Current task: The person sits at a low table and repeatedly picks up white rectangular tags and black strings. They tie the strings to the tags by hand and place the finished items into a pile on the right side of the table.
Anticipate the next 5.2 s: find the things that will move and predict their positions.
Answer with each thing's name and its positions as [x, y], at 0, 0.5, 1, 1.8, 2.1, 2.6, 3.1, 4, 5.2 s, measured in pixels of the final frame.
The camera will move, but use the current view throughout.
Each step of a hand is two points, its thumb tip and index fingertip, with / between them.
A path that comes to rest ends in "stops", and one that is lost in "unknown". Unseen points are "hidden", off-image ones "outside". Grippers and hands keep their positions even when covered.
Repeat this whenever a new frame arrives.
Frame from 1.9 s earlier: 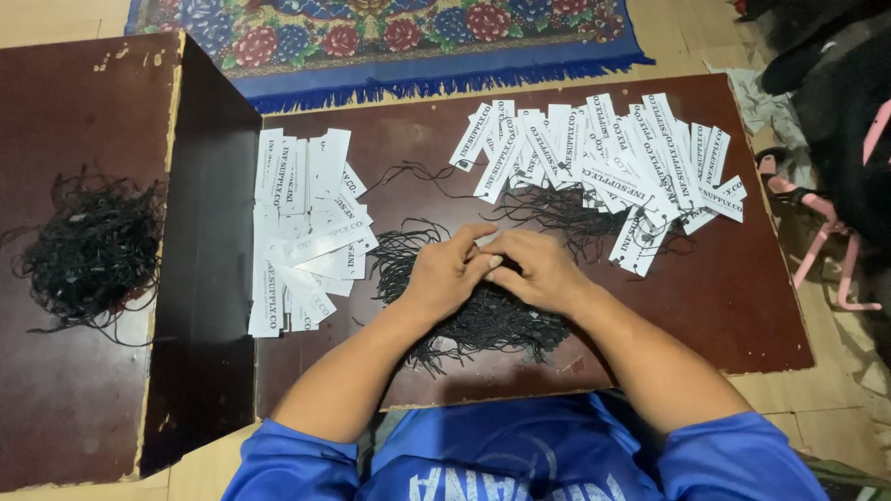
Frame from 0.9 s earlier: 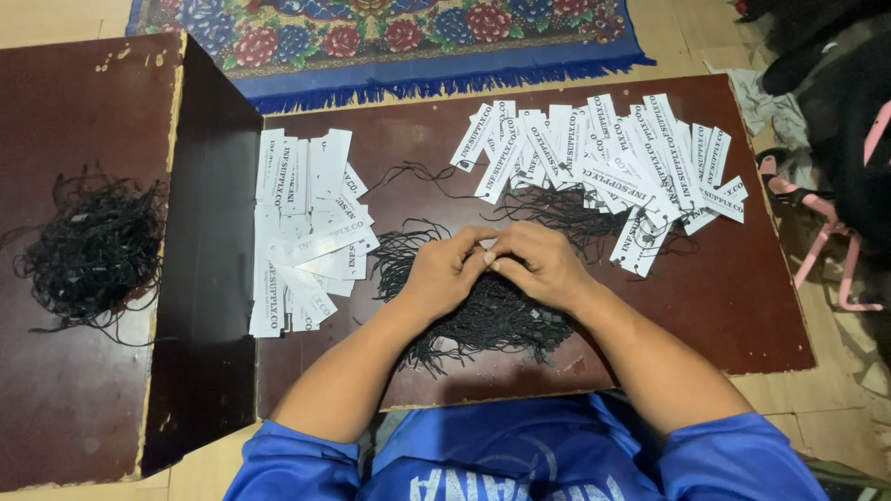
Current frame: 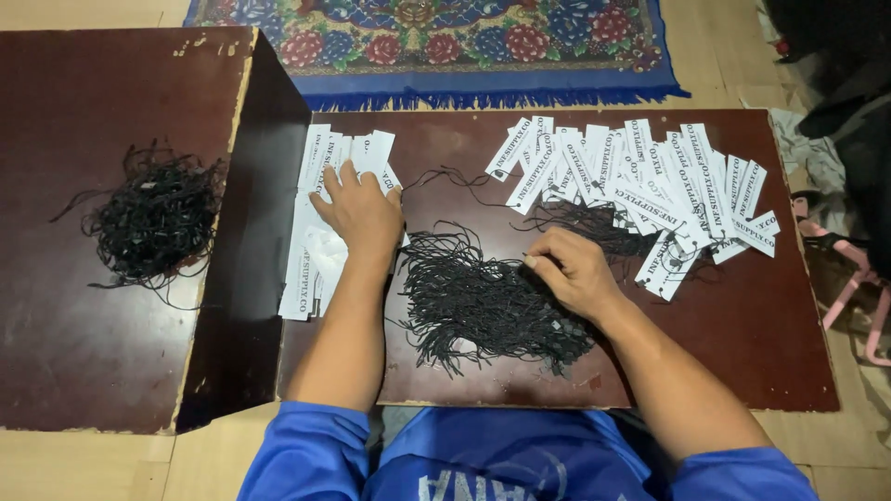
white printed tag: [374, 156] [374, 156] [367, 160] [430, 202] [446, 203] [446, 218] [470, 250] [509, 280] [512, 296]
left hand: [392, 192]/[371, 183] [374, 187]/[359, 187] [375, 188]/[359, 191] [410, 188]/[412, 194] [418, 202]/[417, 199] [423, 191]/[432, 171] [467, 211]/[459, 193] [525, 259]/[526, 242] [514, 256]/[514, 262]

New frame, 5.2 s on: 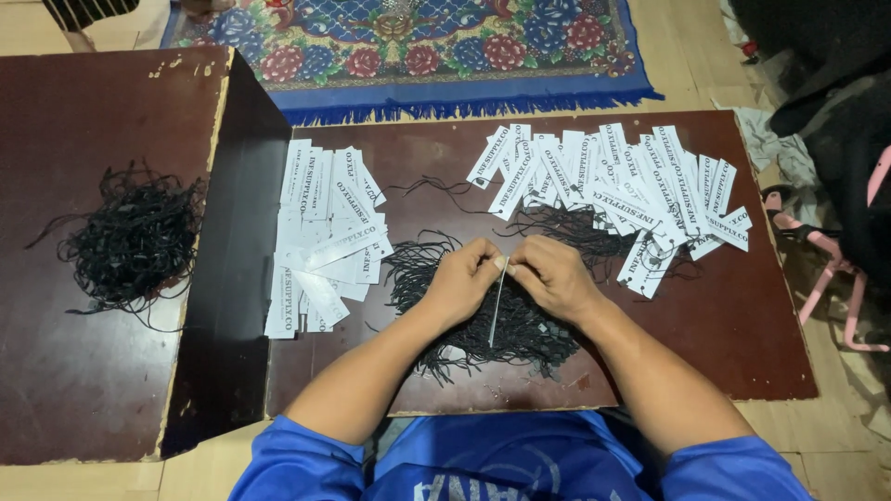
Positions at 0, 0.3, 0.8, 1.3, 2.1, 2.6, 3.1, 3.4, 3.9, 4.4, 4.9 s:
white printed tag: [497, 302] [500, 302] [502, 303] [505, 303] [508, 302] [508, 303] [508, 303] [508, 303] [508, 301] [508, 299] [507, 260]
black string: [508, 266] [508, 266] [508, 265] [508, 264] [501, 262] [505, 263] [507, 262] [505, 261] [499, 254] [498, 250] [495, 248]
left hand: [498, 262]/[498, 268] [498, 261]/[499, 266] [498, 263]/[501, 267] [499, 261]/[501, 267] [495, 262]/[501, 266] [497, 257]/[503, 263] [504, 262]/[506, 263] [501, 258]/[503, 264] [488, 245]/[495, 252] [481, 239]/[486, 244] [469, 230]/[472, 235]
right hand: [509, 263]/[513, 269] [508, 262]/[510, 266] [510, 264]/[510, 265] [510, 264]/[508, 264] [510, 265]/[496, 256] [517, 265]/[505, 263] [514, 265]/[506, 263] [515, 265]/[508, 263] [514, 270]/[513, 260] [514, 264]/[518, 255] [519, 259]/[520, 255]

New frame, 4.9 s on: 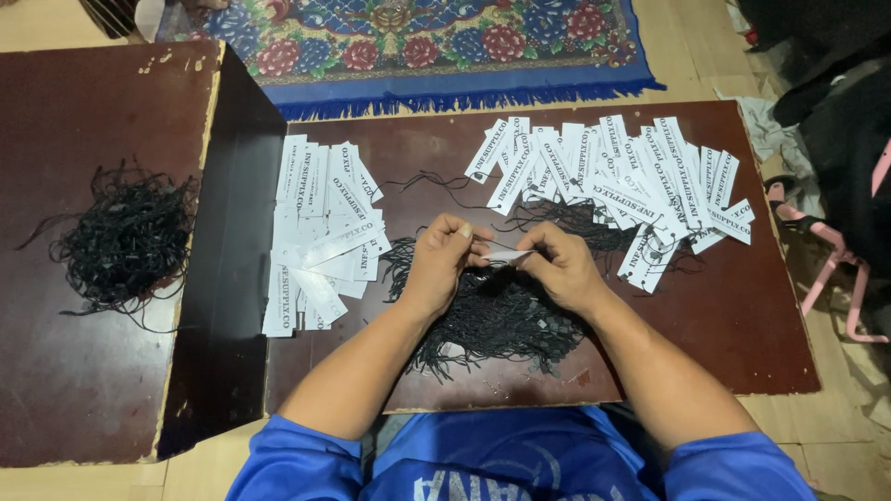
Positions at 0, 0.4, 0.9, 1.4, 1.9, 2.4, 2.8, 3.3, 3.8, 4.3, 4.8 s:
white printed tag: [507, 256] [519, 220] [525, 215] [523, 212] [533, 204] [562, 184] [574, 174] [579, 173] [533, 213] [530, 216] [523, 223]
black string: [494, 244] [490, 245] [505, 257] [502, 251] [495, 242] [501, 235] [504, 232] [506, 232] [511, 260] stops
left hand: [468, 226]/[471, 231] [462, 224]/[462, 229] [495, 255]/[496, 246] [490, 248]/[483, 254] [468, 236]/[468, 240] [454, 227]/[453, 235] [456, 229]/[453, 238] [457, 231]/[453, 235] [508, 266]/[506, 237] [508, 271]/[503, 227] [506, 273]/[500, 268]
right hand: [518, 255]/[520, 251] [523, 245]/[521, 247] [523, 240]/[521, 243] [525, 239]/[524, 240] [533, 233]/[532, 234] [554, 218]/[554, 220] [565, 212]/[564, 215] [566, 210]/[565, 216] [527, 241]/[528, 241] [524, 245]/[526, 244] [518, 250]/[517, 248]

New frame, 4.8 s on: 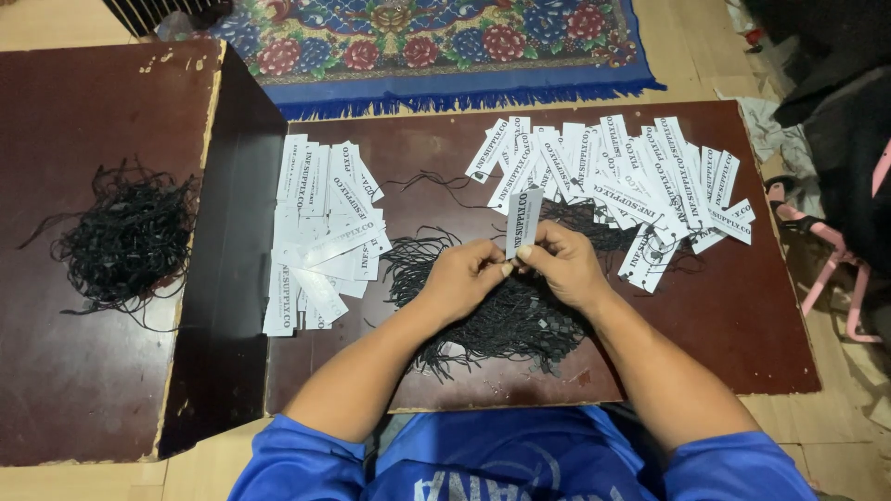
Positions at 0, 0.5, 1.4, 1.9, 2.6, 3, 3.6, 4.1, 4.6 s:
white printed tag: [523, 223] [538, 202] [586, 162] [618, 149] [649, 146] [643, 158] hidden hidden hidden
black string: [511, 264] [518, 256] [533, 239] [549, 233] [603, 229] hidden hidden hidden hidden
left hand: [506, 273]/[500, 267] [502, 265]/[497, 266] [498, 263]/[497, 264] [498, 265]/[499, 266] [440, 216]/[441, 211] [440, 216]/[440, 211] [487, 255]/[492, 245] [491, 274]/[496, 260] [488, 276]/[491, 263]
right hand: [518, 250]/[517, 248] [535, 232]/[533, 235] [582, 203]/[584, 193] [615, 189]/[630, 173] [664, 183]/[664, 165] [657, 181]/[651, 174] [507, 260]/[510, 259] [513, 262]/[516, 261] [509, 266]/[517, 262]

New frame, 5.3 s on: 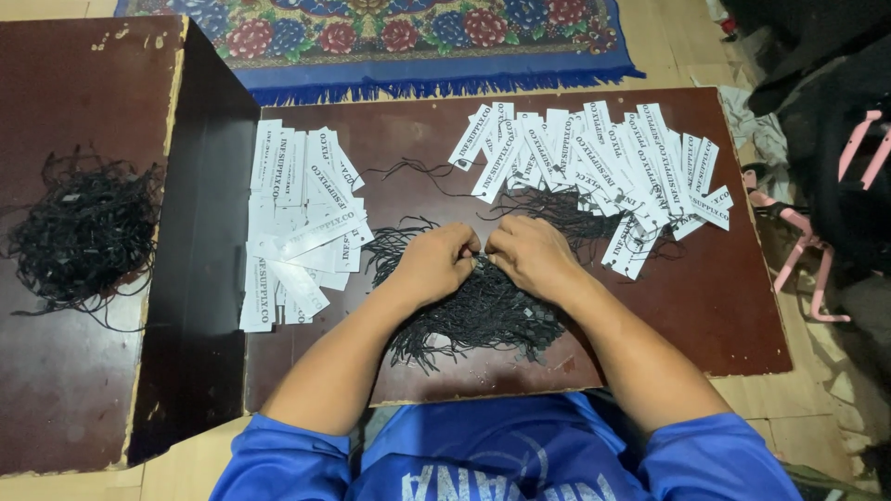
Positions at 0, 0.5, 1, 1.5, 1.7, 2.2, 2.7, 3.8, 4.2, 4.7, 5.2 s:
black string: [482, 252] [482, 250] [485, 250] [489, 247] [488, 243] [483, 237] [481, 240] [480, 213] [473, 224] [484, 247] [488, 246]
left hand: [470, 264]/[473, 252] [471, 264]/[474, 251] [470, 262]/[473, 252] [480, 254]/[481, 247] [477, 249]/[479, 244] [467, 241]/[466, 238] [480, 249]/[477, 248] [425, 206]/[423, 207] [435, 207]/[436, 201] [484, 249]/[486, 226] [487, 251]/[493, 225]
right hand: [492, 259]/[497, 254] [492, 254]/[500, 252] [494, 243]/[506, 245] [499, 239]/[500, 245] [503, 233]/[502, 231] [509, 229]/[500, 229] [483, 255]/[481, 245] [538, 206]/[538, 221] [514, 225]/[518, 236] [485, 256]/[483, 255] [483, 254]/[486, 259]

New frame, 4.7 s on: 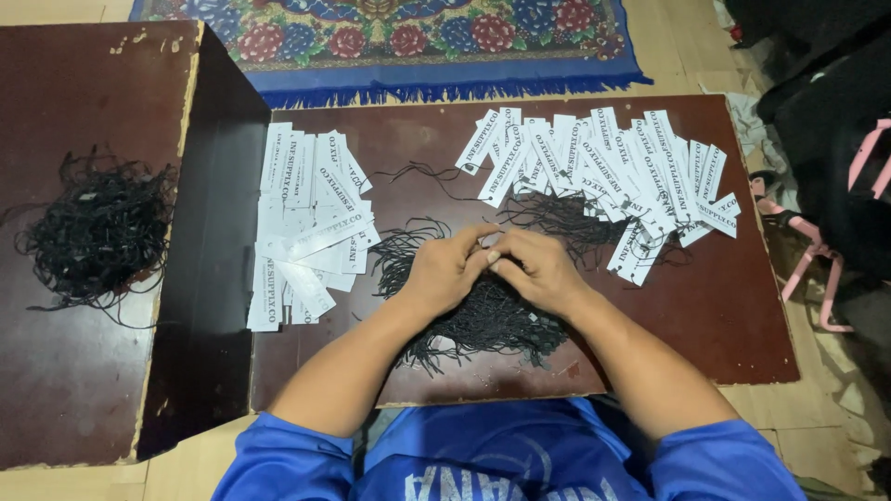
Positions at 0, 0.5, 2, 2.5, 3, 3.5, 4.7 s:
white printed tag: [330, 232] [330, 232] [341, 196] [360, 193] [437, 225] [459, 207] [481, 262]
left hand: [490, 253]/[492, 230] [493, 255]/[499, 229] [318, 196]/[313, 176] [354, 212]/[344, 170] [422, 206]/[409, 186] [450, 225]/[435, 225] [497, 260]/[504, 226]
right hand: [491, 260]/[489, 259] [489, 258]/[492, 262] [507, 235]/[505, 243] [506, 235]/[506, 242] [495, 248]/[493, 253] [503, 239]/[499, 245] [504, 236]/[504, 244]

